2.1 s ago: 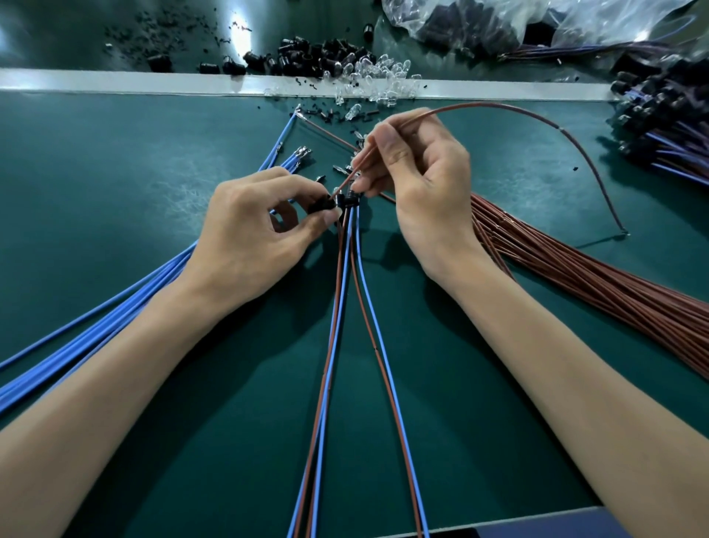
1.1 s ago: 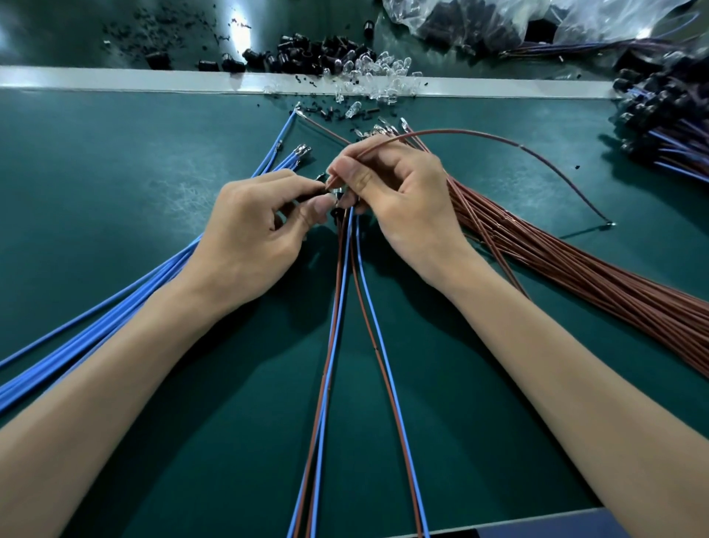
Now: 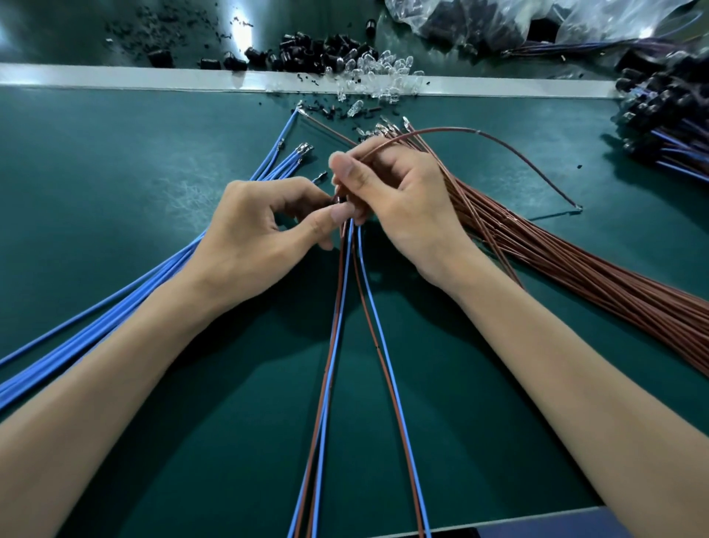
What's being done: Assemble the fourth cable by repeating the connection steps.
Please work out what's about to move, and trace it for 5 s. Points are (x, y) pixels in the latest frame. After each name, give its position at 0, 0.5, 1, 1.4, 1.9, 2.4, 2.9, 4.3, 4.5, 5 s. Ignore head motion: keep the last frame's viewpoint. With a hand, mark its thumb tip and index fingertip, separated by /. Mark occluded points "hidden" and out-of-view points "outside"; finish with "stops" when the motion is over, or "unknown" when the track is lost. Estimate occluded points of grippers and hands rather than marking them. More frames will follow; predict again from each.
black plastic socket housing: hidden hidden hidden hidden hidden hidden hidden (289, 202) (278, 187) (298, 183)
brown wire with terminal: (449, 129) (385, 134) (354, 170) (331, 194) (290, 269) (271, 296) (238, 341) (200, 355) (207, 339) (217, 332)
blue wire with terminal: hidden hidden hidden hidden hidden hidden hidden (312, 200) (312, 200) (339, 170)
left hand: (354, 204)/(347, 220) (353, 202)/(335, 233) (348, 194)/(333, 230) (351, 195)/(336, 226) (350, 198)/(333, 227) (345, 191)/(330, 222) (347, 192)/(333, 221) (305, 201)/(289, 191) (300, 180)/(289, 181) (326, 184)/(307, 181)
right hand: (332, 158)/(337, 175) (369, 130)/(367, 148) (402, 113)/(386, 136) (339, 150)/(334, 159) (325, 173)/(331, 188) (352, 145)/(351, 167) (331, 165)/(331, 189) (348, 141)/(333, 170) (373, 122)/(332, 154) (327, 173)/(327, 180)

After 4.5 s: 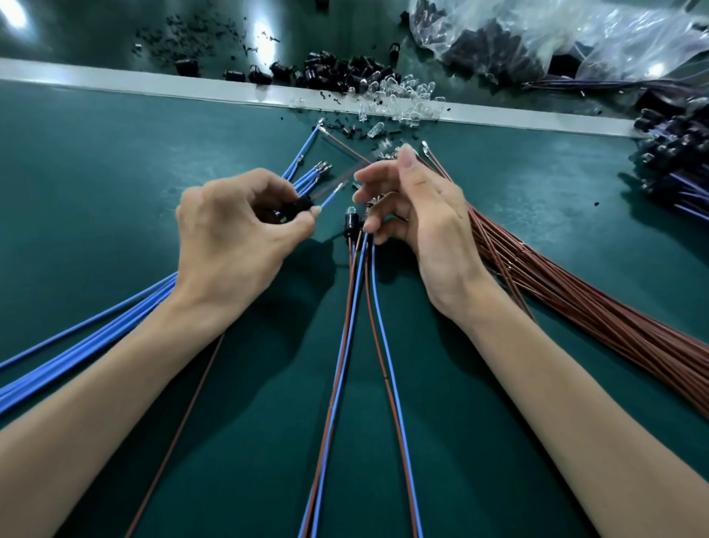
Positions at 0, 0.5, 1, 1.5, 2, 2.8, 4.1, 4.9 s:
black plastic socket housing: (297, 206) (318, 205) (327, 223) (325, 230) (319, 221) (315, 217) (321, 220) (324, 223)
brown wire with terminal: (213, 357) (225, 352) (222, 358) (203, 383) (205, 379) (211, 372) (211, 364) (213, 363)
blue wire with terminal: (329, 199) (359, 194) (378, 201) (435, 169) (450, 144) (493, 129) (504, 133) (498, 133)
left hand: (319, 201)/(309, 201) (346, 208)/(327, 204) (348, 221)/(332, 223) (344, 220)/(327, 223) (341, 212)/(324, 221) (344, 218)/(324, 215) (348, 219)/(338, 227) (352, 223)/(341, 234)
right hand: (398, 151)/(355, 179) (348, 197)/(347, 204) (449, 136)/(427, 152) (466, 134)/(447, 150) (393, 159)/(386, 172) (416, 146)/(417, 162) (405, 147)/(409, 156) (391, 156)/(396, 161)

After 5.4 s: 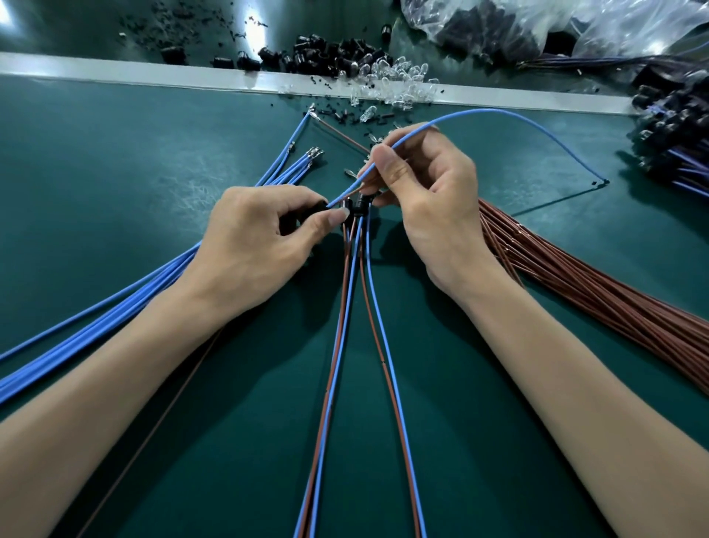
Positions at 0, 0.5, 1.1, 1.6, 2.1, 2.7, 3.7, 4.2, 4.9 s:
black plastic socket housing: (314, 210) (315, 207) (325, 194) (330, 191) (337, 196) (336, 198) (332, 176) (340, 177) (335, 178)
brown wire with terminal: (211, 347) (212, 345) (215, 336) (218, 329) (220, 327) (222, 325) (225, 320) (225, 317) (225, 314)
blue wire with terminal: (479, 110) (483, 114) (486, 136) (488, 155) (498, 141) (504, 159) (508, 155) stops
left hand: (343, 210)/(332, 221) (345, 202)/(334, 218) (348, 205)/(326, 184) (346, 197)/(332, 184) (349, 201)/(338, 192) (347, 198)/(339, 186) (330, 181)/(322, 161) (337, 185)/(330, 174) (339, 189)/(324, 158)
right hand: (370, 147)/(377, 150) (363, 152)/(387, 141) (351, 170)/(368, 170) (345, 175)/(367, 173) (350, 171)/(370, 172) (342, 180)/(364, 178) (352, 167)/(379, 168) (355, 170)/(379, 163) (358, 162)/(380, 173)

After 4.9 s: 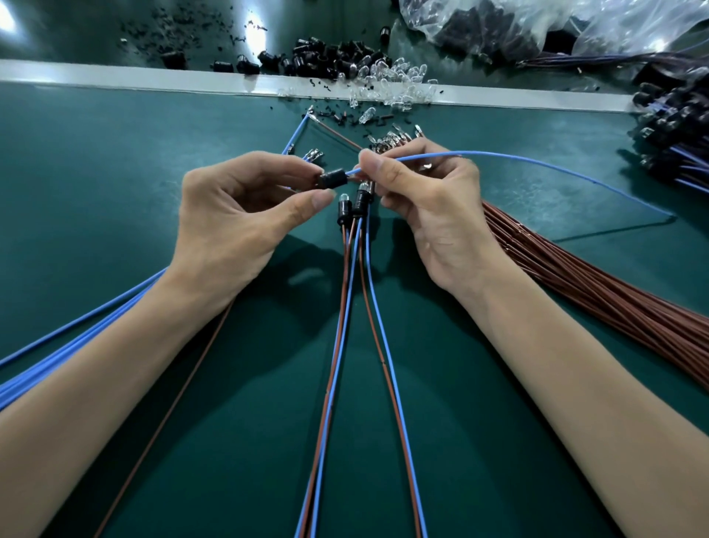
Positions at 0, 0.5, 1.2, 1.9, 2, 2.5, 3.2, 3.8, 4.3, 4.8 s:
black plastic socket housing: (332, 180) (335, 187) (333, 187) (340, 202) (339, 201) (336, 194) (328, 185) (329, 190) (323, 182) (319, 180)
brown wire with terminal: (225, 316) (225, 317) (225, 316) (208, 353) (213, 343) (223, 336) (224, 316) (226, 304) stops
left hand: (337, 191)/(322, 160) (342, 200)/(328, 174) (337, 201)/(318, 148) (319, 188)/(314, 201) (314, 189)/(310, 203) (342, 202)/(326, 182) (328, 188)/(322, 185) (321, 186)/(319, 194) (318, 185)/(320, 175) (319, 176)/(315, 182)
right hand: (356, 164)/(378, 174) (349, 169)/(369, 174) (343, 178)/(369, 177) (346, 190)/(377, 190) (346, 191)/(378, 188) (347, 184)/(372, 184) (347, 173)/(351, 179) (345, 176)/(352, 177) (343, 180)/(349, 173) (357, 162)/(366, 162)

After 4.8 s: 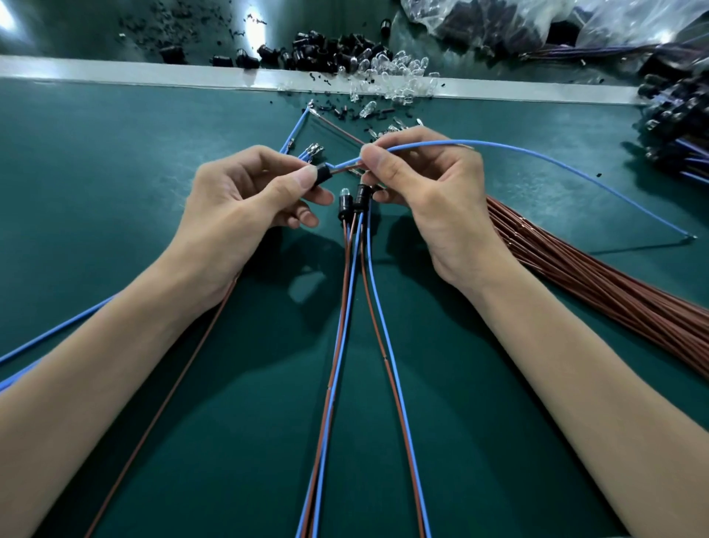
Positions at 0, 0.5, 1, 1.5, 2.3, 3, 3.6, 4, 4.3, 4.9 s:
black plastic socket housing: (320, 174) (322, 182) (310, 174) (297, 166) (295, 179) (317, 181) (318, 183) (325, 185) stops
brown wire with terminal: (228, 294) (227, 297) (227, 308) (236, 314) (252, 312) (224, 312) (226, 311) (226, 311) (227, 308) (227, 314)
blue wire with terminal: (518, 150) (514, 157) (525, 146) (517, 156) (523, 144) (535, 155) (527, 160) (529, 170) (531, 173) (532, 183)
left hand: (321, 169)/(316, 176) (319, 180)/(317, 182) (281, 163)/(307, 161) (340, 185)/(335, 160) (327, 183)/(328, 153) (332, 192)/(323, 166) (336, 197)/(320, 174) (338, 196)/(329, 176) (338, 194)/(332, 172) (347, 198)/(329, 176)
right hand: (359, 155)/(368, 155) (345, 176)/(353, 175) (372, 148)/(382, 152) (356, 165)/(362, 171) (371, 152)/(380, 159) (374, 158)/(379, 160) (367, 161)/(372, 162) (353, 170)/(360, 168) (353, 169)/(360, 168) (344, 188)/(361, 177)

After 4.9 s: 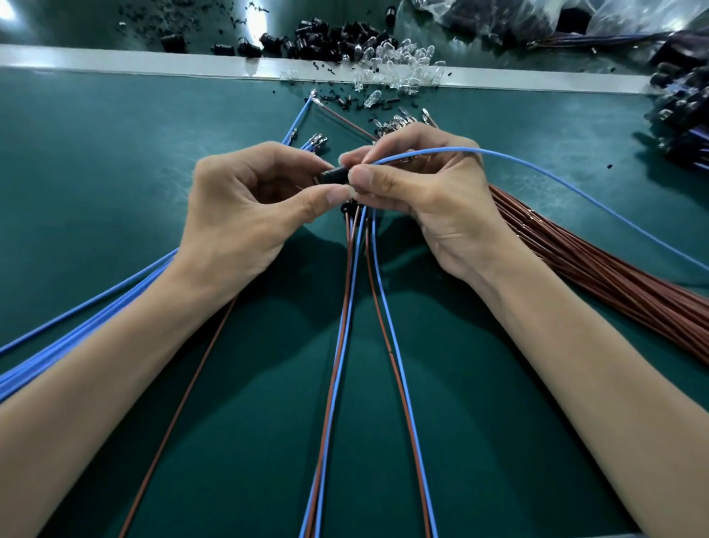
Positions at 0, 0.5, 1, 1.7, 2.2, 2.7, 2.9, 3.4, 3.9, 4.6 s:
black plastic socket housing: (335, 176) (347, 173) (347, 177) (355, 167) (346, 164) (318, 139) (294, 129) (315, 153) (320, 157) (327, 165)
brown wire with terminal: (232, 306) (231, 304) (251, 311) (243, 302) (215, 277) (179, 262) (164, 253) (162, 261) (157, 267) (145, 264)
blue wire with terminal: (545, 172) (542, 185) (541, 181) (550, 180) (550, 177) (537, 166) (564, 155) (541, 156) (538, 164) (538, 171)
left hand: (353, 188)/(335, 166) (342, 160)/(354, 175) (339, 178)/(362, 169) (340, 170)/(327, 105) (332, 164)/(327, 123) (299, 134)/(309, 130) (275, 122)/(282, 135) (297, 138)/(307, 146) (307, 142)/(310, 160) (313, 149)/(323, 171)
right hand: (350, 178)/(368, 166) (361, 177)/(383, 168) (362, 177)/(385, 169) (373, 161)/(391, 163) (371, 151)/(385, 155) (386, 126)/(384, 143) (421, 105)/(421, 116) (366, 145)/(381, 137) (354, 154)/(371, 153) (348, 150)/(368, 155)

